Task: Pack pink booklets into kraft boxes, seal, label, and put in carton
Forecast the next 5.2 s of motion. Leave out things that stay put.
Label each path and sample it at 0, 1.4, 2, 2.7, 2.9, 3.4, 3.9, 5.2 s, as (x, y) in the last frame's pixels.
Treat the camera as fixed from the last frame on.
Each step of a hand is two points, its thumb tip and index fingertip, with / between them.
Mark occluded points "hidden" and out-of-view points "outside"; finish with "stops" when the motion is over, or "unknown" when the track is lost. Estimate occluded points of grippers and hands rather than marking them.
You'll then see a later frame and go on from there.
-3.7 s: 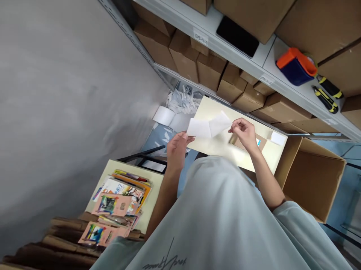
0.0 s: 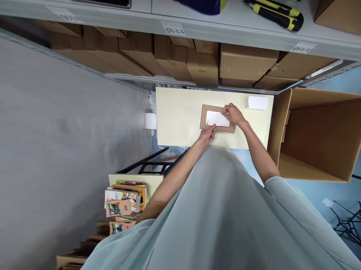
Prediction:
left hand: (219, 123)/(214, 128) (211, 124)/(214, 126) (214, 137)/(216, 126) (215, 125)/(216, 114) (215, 126)/(215, 114) (209, 125)/(213, 116) (216, 127)/(215, 114) (212, 125)/(212, 114)
right hand: (223, 113)/(223, 115) (227, 115)/(223, 113) (225, 132)/(224, 122) (227, 123)/(230, 113) (223, 124)/(227, 114) (224, 126)/(226, 115) (224, 125)/(226, 115) (229, 124)/(232, 115)

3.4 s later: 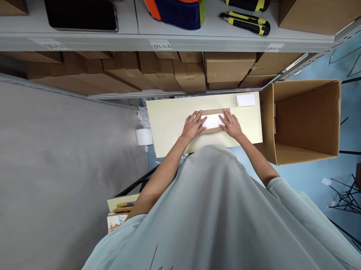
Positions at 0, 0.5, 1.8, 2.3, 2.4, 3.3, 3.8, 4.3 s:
small kraft box: (213, 121) (213, 121) (213, 121) (213, 121) (213, 121) (195, 117) stops
white shipping label: (213, 121) (213, 121) (213, 121) (213, 121) (213, 121) (194, 117) stops
orange and blue tape dispenser: (175, 13) (175, 13) (175, 13) (175, 13) (175, 13) (175, 13) (175, 13) (173, 3)
left hand: (205, 127)/(207, 118) (212, 129)/(208, 117) (208, 127)/(206, 117) (203, 128)/(197, 119) (203, 129)/(200, 122) (183, 125)/(178, 118) (163, 45)/(157, 22) (168, 33)/(168, 13)
right hand: (220, 125)/(219, 116) (219, 125)/(219, 116) (224, 123)/(224, 114) (227, 123)/(230, 117) (227, 124)/(228, 119) (211, 123)/(212, 115) (180, 35)/(182, 9) (174, 21)/(179, 7)

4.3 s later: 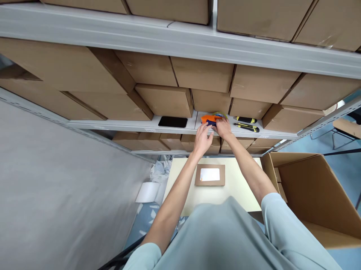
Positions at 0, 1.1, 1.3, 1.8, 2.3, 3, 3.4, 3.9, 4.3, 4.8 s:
orange and blue tape dispenser: (213, 120) (220, 181) (221, 184) (220, 187) (216, 194) (227, 202) (235, 208) (244, 191) (243, 185) (240, 182)
left hand: (211, 133)/(212, 126) (210, 179)/(209, 172) (210, 178)/(211, 173) (207, 180)/(210, 175) (204, 185)/(208, 186) (219, 197)/(219, 200) (221, 207)/(221, 208) (212, 197)/(212, 199) (216, 190)/(216, 190) (214, 186)/(213, 186)
right hand: (213, 126)/(216, 121) (218, 187)/(220, 182) (218, 192)/(221, 184) (216, 198)/(222, 191) (212, 205)/(219, 200) (226, 216)/(233, 212) (236, 223)/(240, 217) (243, 200)/(245, 196) (242, 193)/(245, 189) (238, 188)/(242, 185)

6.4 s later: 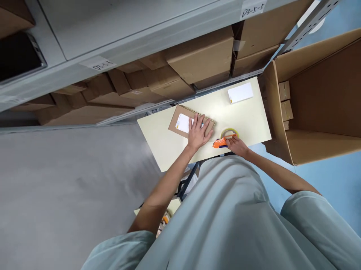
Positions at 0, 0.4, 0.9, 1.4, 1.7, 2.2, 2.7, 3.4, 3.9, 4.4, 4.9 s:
small kraft box: (191, 124) (193, 125) (190, 131) (189, 129) (191, 129) (194, 131) (193, 135) (189, 126) (192, 124) (195, 125) (194, 126)
white shipping label: (186, 124) (188, 125) (186, 130) (188, 128) (189, 129) (192, 131) (195, 134) (186, 122) (191, 122) stops
orange and blue tape dispenser: (226, 140) (244, 132) (222, 125) (212, 140) (218, 146) (246, 122) (225, 121) (211, 143) (237, 142) (227, 124) (228, 129)
left hand: (213, 132)/(211, 120) (213, 132)/(212, 121) (206, 139)/(199, 126) (204, 135)/(184, 121) (203, 138)/(188, 123) (201, 143)/(190, 126) (199, 149)/(193, 125) (197, 117)/(173, 117) (202, 123)/(182, 112) (208, 126)/(192, 112) (208, 125)/(190, 113)
right hand: (230, 142)/(227, 142) (244, 137)/(245, 134) (226, 126)/(221, 124) (217, 144)/(214, 141) (223, 148)/(219, 145) (249, 127)/(249, 124) (229, 125)/(226, 122) (217, 148)/(215, 146) (238, 149)/(239, 146) (225, 132)/(228, 126) (224, 135)/(227, 132)

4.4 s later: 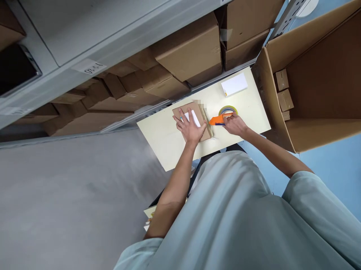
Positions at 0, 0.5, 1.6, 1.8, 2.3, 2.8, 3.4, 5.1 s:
white shipping label: (191, 119) (189, 119) (188, 129) (188, 129) (188, 129) (192, 125) (194, 124) hidden
orange and blue tape dispenser: (223, 117) (226, 122) (66, 23) outside (58, 1) stops
left hand: (205, 121)/(187, 108) (204, 119)/(185, 109) (105, 94)/(67, 48) (80, 63)/outside (151, 113)/(142, 96) (192, 138)/(183, 131) (195, 134)/(182, 129) unknown
right hand: (223, 125)/(225, 119) (222, 129)/(225, 125) (91, 58)/(95, 31) (63, 15)/outside (79, 32)/outside (218, 125)/(215, 122) (215, 126)/(208, 122) (213, 125)/(210, 124)

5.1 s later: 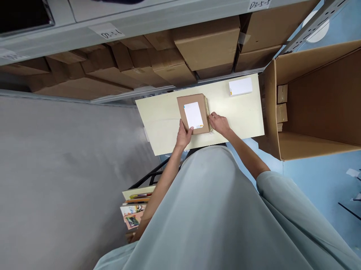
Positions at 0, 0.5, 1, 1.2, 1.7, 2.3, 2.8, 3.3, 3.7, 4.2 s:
small kraft box: hidden (194, 115) (195, 113) (193, 113) (189, 110) (179, 124) (178, 127) (178, 124) (216, 114) (321, 114)

